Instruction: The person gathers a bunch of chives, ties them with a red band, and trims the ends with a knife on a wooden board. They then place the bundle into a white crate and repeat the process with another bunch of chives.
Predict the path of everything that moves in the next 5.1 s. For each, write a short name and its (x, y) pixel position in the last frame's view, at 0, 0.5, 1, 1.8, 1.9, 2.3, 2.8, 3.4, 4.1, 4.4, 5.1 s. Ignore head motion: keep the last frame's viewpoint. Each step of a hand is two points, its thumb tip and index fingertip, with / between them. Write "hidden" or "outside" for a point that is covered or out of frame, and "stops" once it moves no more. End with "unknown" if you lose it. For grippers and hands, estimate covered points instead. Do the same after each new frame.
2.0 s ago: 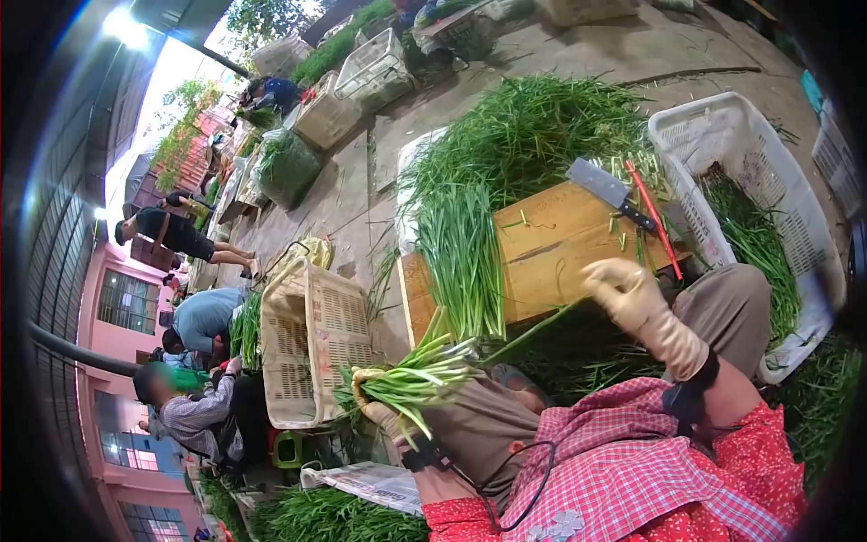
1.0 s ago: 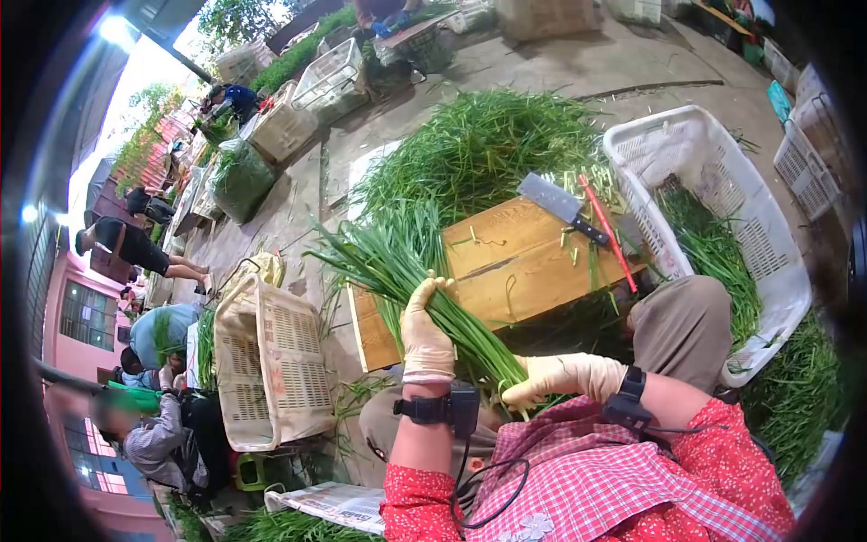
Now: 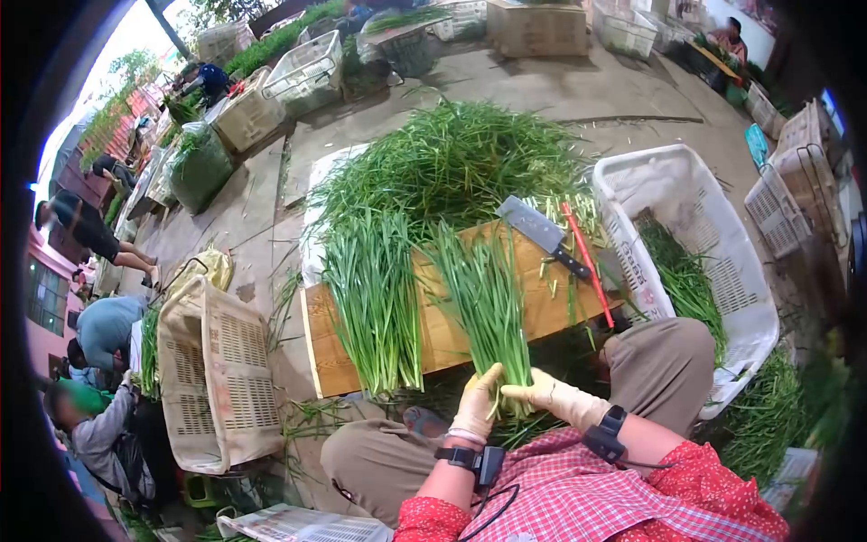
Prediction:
small bunch of green chives: (488, 312) (490, 317) (490, 314) (489, 318) (488, 317) (486, 310) (483, 306) (482, 309) (486, 302) (478, 292) hidden
left hand: (495, 365)/(503, 360) (498, 368)/(503, 360) (497, 363)/(502, 356) (511, 373)/(523, 368) (514, 377)/(522, 373) (522, 378)/(517, 368) (512, 375)/(512, 372) (512, 374)/(513, 368) (515, 372)/(513, 366) (513, 367)/(507, 353) (396, 347)/(343, 317)
right hand: (504, 391)/(501, 387) (516, 376)/(511, 371) (507, 374)/(501, 368) (522, 366)/(504, 382) (510, 408)/(515, 408) (490, 310)/(484, 274) (495, 236)/(496, 238) (474, 261)/(468, 248) (510, 169)/(526, 169) (498, 335)/(510, 335) (376, 318)/(392, 301)

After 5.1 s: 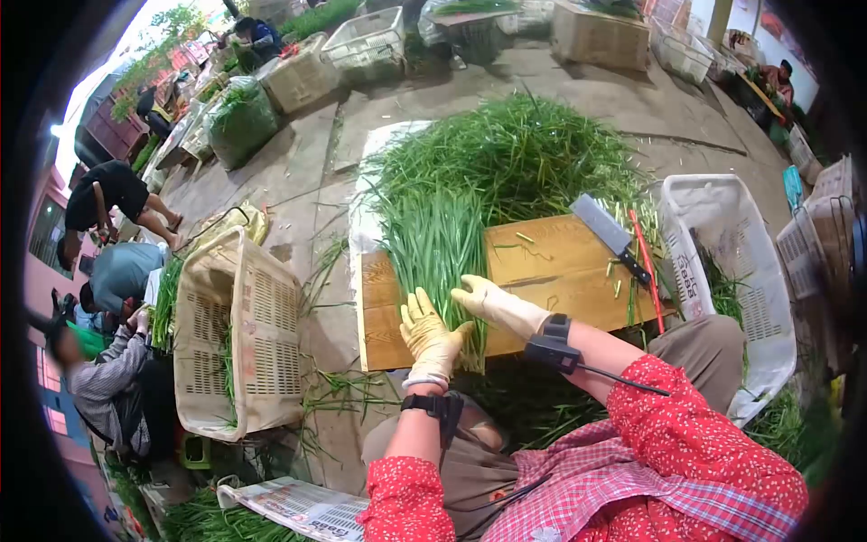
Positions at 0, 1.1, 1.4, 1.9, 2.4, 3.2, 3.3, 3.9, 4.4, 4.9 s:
red band: hidden hidden hidden hidden hidden hidden hidden (664, 433) (645, 429) (695, 477)
left hand: (467, 326)/(415, 287) (445, 299)/(401, 298) (454, 315)/(409, 303) (464, 305)/(402, 290) (468, 316)/(410, 288) (563, 365)/(572, 348) (570, 374)/(579, 357) (578, 414)/(580, 401) (580, 427)/(577, 415) (577, 416)/(576, 404)
right hand: (452, 293)/(465, 278) (458, 300)/(474, 303) (461, 318)/(475, 318) (492, 397)/(503, 398) (490, 408)/(487, 405) (749, 434)/(736, 438) (726, 463)/(716, 465) (667, 455)/(664, 454) (650, 456)/(648, 460) (691, 483)/(688, 483)

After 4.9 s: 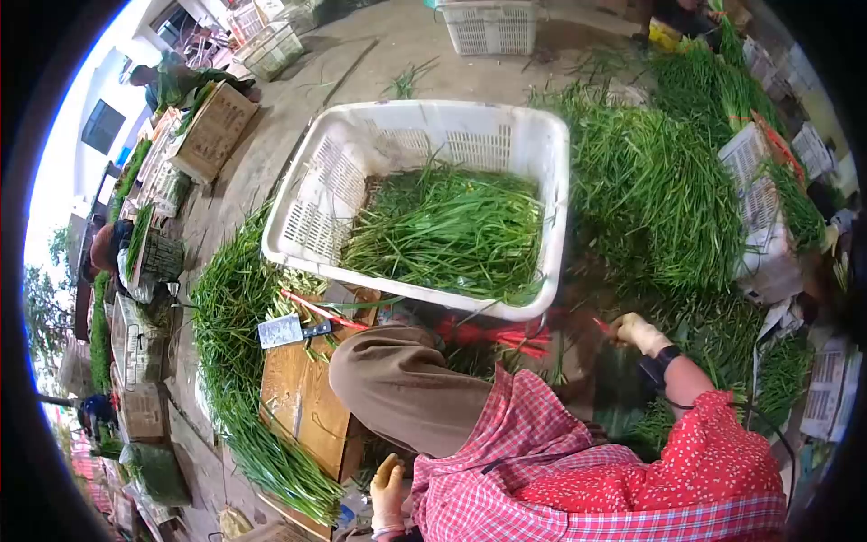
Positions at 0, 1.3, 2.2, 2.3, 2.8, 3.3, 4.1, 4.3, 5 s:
large bunch of green chives: (278, 467) (278, 467) (280, 464) (283, 462) (313, 441) (279, 465) (294, 458) stops
red band: (606, 327) (300, 517) (305, 483) (310, 480) (353, 445) (297, 475) (321, 472) (317, 477) (323, 468)
left hand: (398, 468)/(394, 456) (287, 519)/(285, 503) (293, 510)/(301, 506) (297, 507)/(308, 500) (333, 479)/(338, 464) (295, 501)/(301, 481) (315, 495)/(327, 472) (332, 498)/(336, 478) (342, 494)/(343, 477)
right hand: (610, 333)/(609, 335) (283, 494)/(291, 502) (295, 464)/(311, 468) (301, 458)/(317, 463) (375, 423)/(363, 430) (289, 465)/(312, 468) (325, 466)/(340, 465) (309, 471)/(324, 464) (326, 453)/(333, 463)

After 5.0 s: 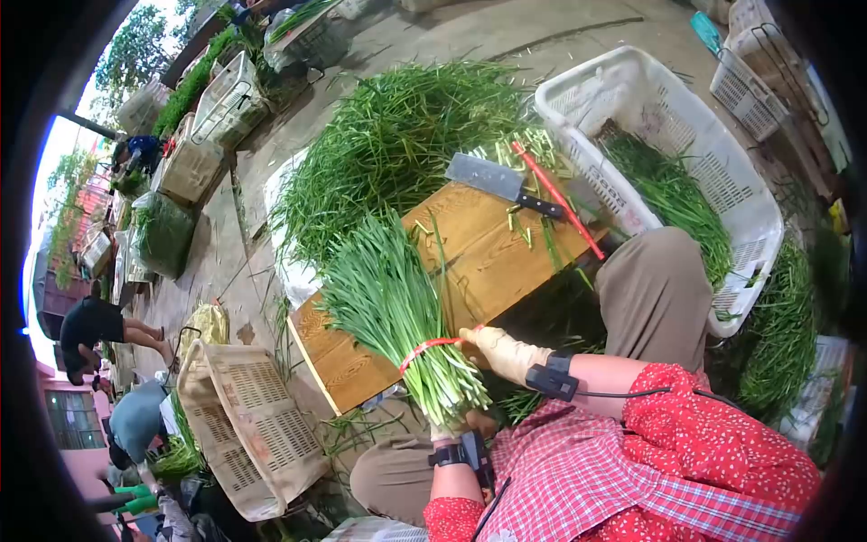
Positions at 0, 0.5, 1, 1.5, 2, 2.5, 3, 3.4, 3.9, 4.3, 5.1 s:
large bunch of green chives: (397, 314) (394, 317) (396, 312) (397, 190) (369, 194) (382, 273) (389, 272) (394, 277) (418, 267) (414, 270) (404, 271)
red band: (431, 343) (419, 345) (444, 357) (387, 294) (367, 300) (391, 329) (357, 323) (414, 350) (387, 324) (380, 323) hidden
left hand: (428, 383)/(441, 365) (401, 368)/(435, 344) (441, 351)/(447, 345) (452, 303)/(384, 276) (422, 305)/(380, 279) (402, 324)/(381, 316) (412, 340)/(383, 306) (422, 350)/(365, 319) (411, 336)/(386, 315) (404, 336)/(382, 316) (431, 335)/(396, 328)
right hand: (462, 332)/(459, 346) (461, 317)/(469, 316) (436, 335)/(447, 329) (451, 296)/(440, 273) (416, 306)/(408, 279) (404, 325)/(396, 315) (384, 327)/(382, 320) (439, 357)/(428, 357) (428, 345)/(428, 340) (417, 352)/(411, 349) (377, 332)/(379, 321)

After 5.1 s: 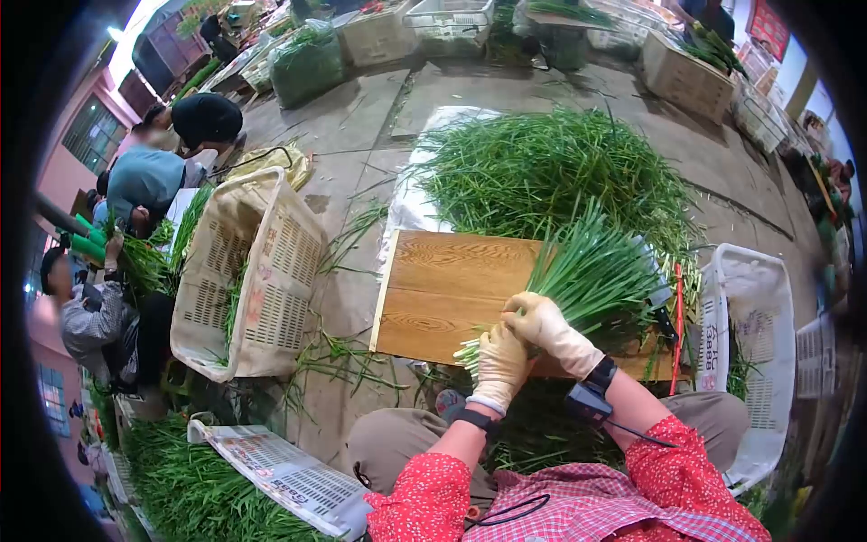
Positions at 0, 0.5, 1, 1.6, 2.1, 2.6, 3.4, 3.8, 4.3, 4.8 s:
large bunch of green chives: (569, 291) (576, 299) (590, 313) (585, 319) (582, 312) (577, 312) (579, 314) (582, 323) stops
left hand: (533, 355)/(513, 327) (541, 361)/(513, 330) (526, 364)/(514, 342) (535, 369)/(520, 346) (542, 367)/(520, 349) (533, 359)/(522, 349) (540, 366)/(520, 347) (532, 361)/(519, 344) (533, 362)/(520, 345) (535, 369)/(527, 339)
right hand: (503, 317)/(507, 310) (527, 348)/(527, 346) (537, 385)/(537, 378) (537, 391)/(536, 407) (541, 374)/(520, 358) (537, 375)/(544, 374) (542, 380)/(546, 372) (540, 379)/(541, 394) (538, 382)/(551, 380) (544, 363)/(534, 383)

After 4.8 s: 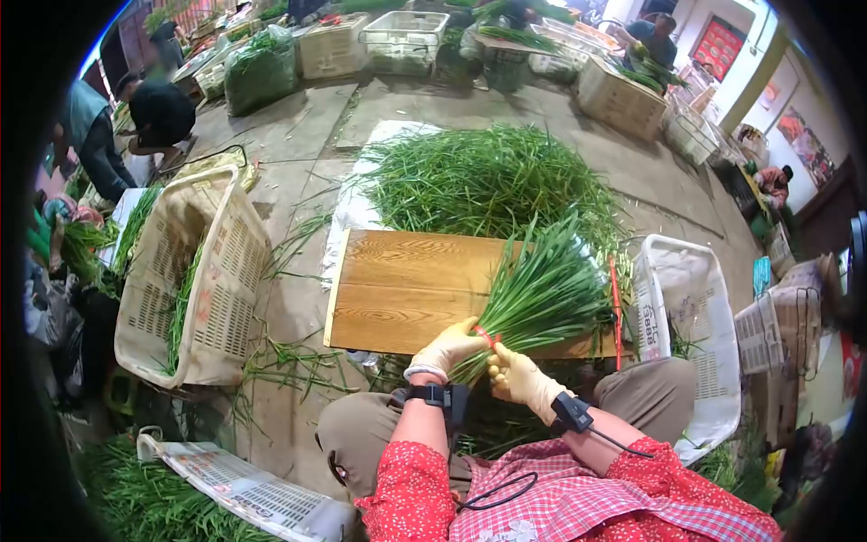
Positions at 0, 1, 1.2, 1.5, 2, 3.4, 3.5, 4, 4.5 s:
large bunch of green chives: (531, 301) (519, 291) (507, 286) (455, 301) (462, 289) (436, 304) stops
red band: (486, 337) (517, 312) (515, 305) (476, 306) hidden hidden hidden hidden hidden
cleaver with black handle: hidden (601, 273) (601, 273) (601, 273) (592, 268) (560, 305) (560, 305) (547, 304) (539, 303)
left hand: (492, 344)/(479, 322) (490, 311)/(522, 322) (499, 311)/(527, 312) (490, 308)/(502, 324) (506, 325)/(513, 261) (500, 322)/(496, 287) stops
right hand: (498, 342)/(490, 361) (557, 305)/(538, 311) (567, 307)/(550, 308) (574, 320)/(571, 319) (605, 289)/(603, 290) (557, 344)/(561, 342) (555, 345)/(558, 345) (542, 342)/(542, 341) (533, 336)/(535, 336)

